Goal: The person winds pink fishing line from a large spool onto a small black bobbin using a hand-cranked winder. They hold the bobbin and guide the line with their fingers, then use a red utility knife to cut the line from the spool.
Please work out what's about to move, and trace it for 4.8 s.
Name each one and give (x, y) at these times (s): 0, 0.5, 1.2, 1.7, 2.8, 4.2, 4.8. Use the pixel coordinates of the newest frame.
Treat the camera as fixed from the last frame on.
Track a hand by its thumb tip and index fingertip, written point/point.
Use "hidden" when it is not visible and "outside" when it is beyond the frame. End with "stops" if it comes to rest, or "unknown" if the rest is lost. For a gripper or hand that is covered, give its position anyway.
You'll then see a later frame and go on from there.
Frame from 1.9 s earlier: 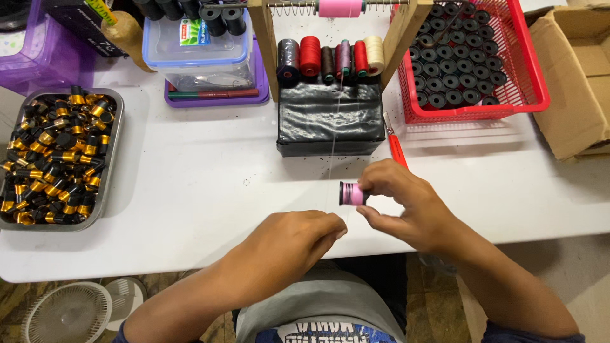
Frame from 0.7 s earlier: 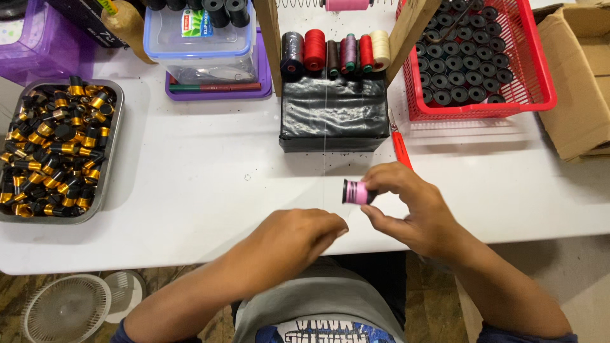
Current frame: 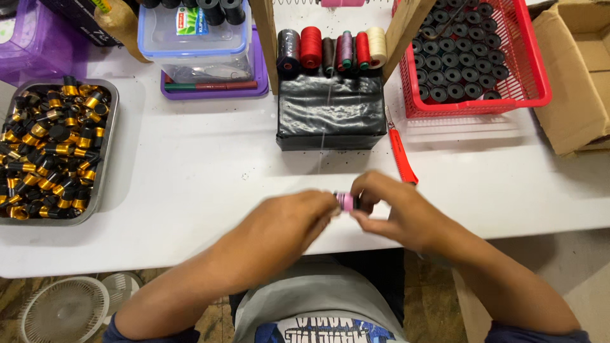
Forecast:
small black bobbin with pink line: (347, 201) (358, 212) (348, 206) (346, 201) (353, 177) (347, 189) (345, 190)
left hand: (333, 216)/(335, 217) (341, 213)/(343, 212) (334, 206)/(337, 194) (327, 208)/(331, 206) (317, 238)/(314, 245) (332, 206)/(332, 208) (335, 206)/(330, 216)
right hand: (353, 216)/(351, 201) (370, 229)/(367, 205) (353, 222)/(349, 202) (351, 214)/(345, 194) (358, 193)/(358, 174) (355, 202)/(351, 186) (347, 200)/(345, 181)

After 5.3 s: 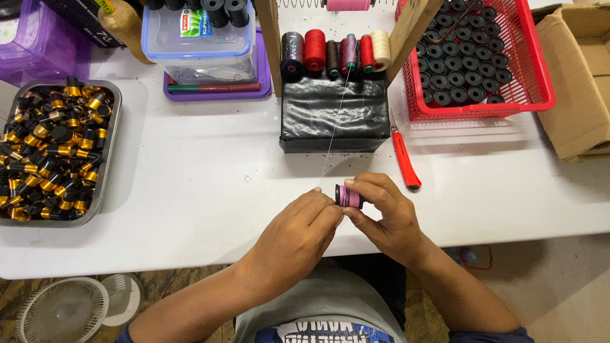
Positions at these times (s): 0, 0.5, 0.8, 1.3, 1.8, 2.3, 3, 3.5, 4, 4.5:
small black bobbin with pink line: (349, 197) (353, 205) (350, 203) (349, 203) (356, 187) (351, 187) (350, 188) (350, 209) (345, 230) (348, 206)
left hand: (336, 217)/(333, 227) (342, 225)/(334, 238) (340, 225)/(337, 233) (338, 223)/(332, 235) (341, 222)/(345, 221) (317, 245)/(322, 248) (318, 241)/(326, 241) (316, 232)/(335, 227) (310, 220)/(315, 221) (329, 220)/(336, 222)
right hand: (348, 209)/(349, 185) (355, 208)/(351, 197) (350, 214)/(346, 201) (348, 216)/(346, 197) (358, 202)/(364, 179) (352, 206)/(358, 186) (353, 203)/(360, 190) (361, 223)/(357, 202) (351, 243)/(354, 233) (350, 221)/(352, 204)

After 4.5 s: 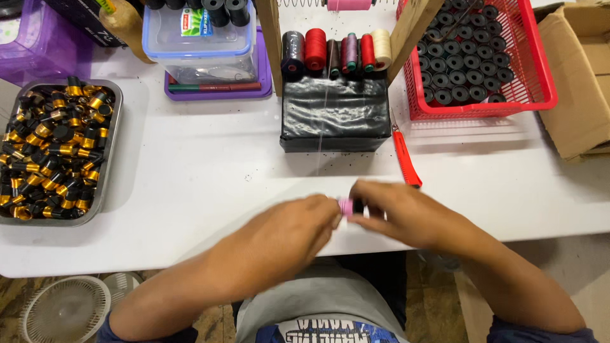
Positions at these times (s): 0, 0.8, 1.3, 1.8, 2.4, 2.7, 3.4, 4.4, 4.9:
small black bobbin with pink line: (349, 207) (355, 231) (352, 239) (350, 232) (352, 205) (346, 194) (344, 202) (357, 196) (361, 186)
left hand: (329, 221)/(337, 223) (335, 222)/(338, 228) (341, 216)/(324, 227) (337, 212)/(342, 218) (334, 205)/(342, 205) (337, 205)/(330, 208) (330, 190)/(335, 195) (333, 219)/(346, 216) (337, 231)/(348, 233)
right hand: (351, 222)/(352, 206) (364, 242)/(354, 219) (363, 248)/(356, 235) (358, 240)/(347, 219) (361, 218)/(356, 191) (353, 206)/(348, 191) (353, 214)/(346, 203) (362, 211)/(358, 193) (367, 207)/(365, 185)

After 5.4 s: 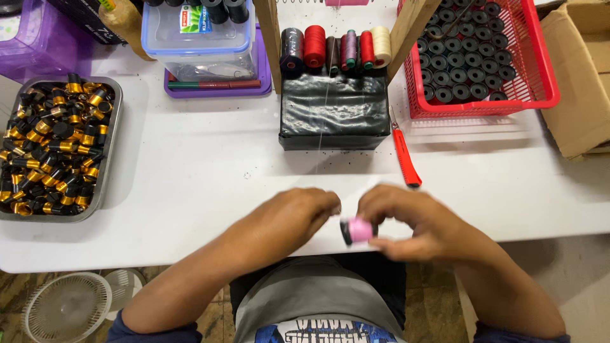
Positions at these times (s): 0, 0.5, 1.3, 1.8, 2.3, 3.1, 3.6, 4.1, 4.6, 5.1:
small black bobbin with pink line: (358, 231) (353, 221) (353, 202) (353, 222) (364, 187) (339, 204) (333, 193) (325, 198) (324, 201) (317, 203)
left hand: (330, 213)/(335, 218) (325, 210)/(326, 217) (327, 218)/(341, 222) (323, 215)/(333, 218) (340, 217)/(349, 227) (328, 206)/(317, 211) (320, 204)/(326, 208) (305, 199)/(324, 173) (305, 194)/(331, 183) (284, 199)/(290, 181)
right hand: (372, 245)/(361, 227) (363, 234)/(354, 224) (358, 219)/(357, 196) (362, 236)/(360, 218) (362, 194)/(374, 196) (343, 216)/(341, 202) (336, 205)/(339, 191) (331, 212)/(332, 192) (330, 215)/(333, 193) (324, 216)/(328, 196)

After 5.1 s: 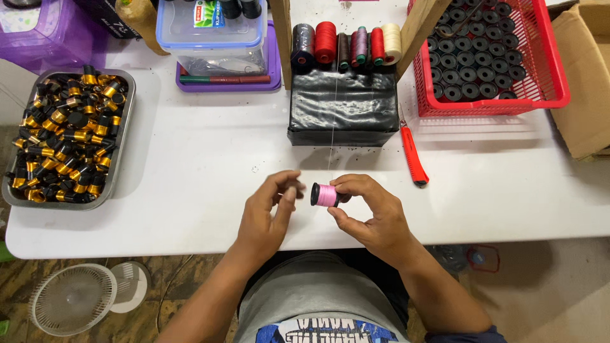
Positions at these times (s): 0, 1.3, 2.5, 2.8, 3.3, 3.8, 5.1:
small black bobbin with pink line: (325, 195) (318, 209) (319, 229) (328, 244) (321, 233) (328, 238) (318, 239)
red utility knife: (411, 152) (411, 152) (411, 152) (408, 152) (427, 186) (374, 230) (461, 205)
left hand: (293, 191)/(299, 174) (305, 205)/(311, 197) (311, 219)/(315, 221) (327, 252)/(323, 235) (318, 247)/(310, 225) (326, 257)/(307, 229) (316, 233)/(325, 230)
right hand: (332, 208)/(337, 188) (309, 127)/(339, 151) (409, 169)/(422, 152) (413, 167)/(421, 161) (437, 205)/(434, 176) (393, 242)/(379, 219) (470, 229)/(466, 200)

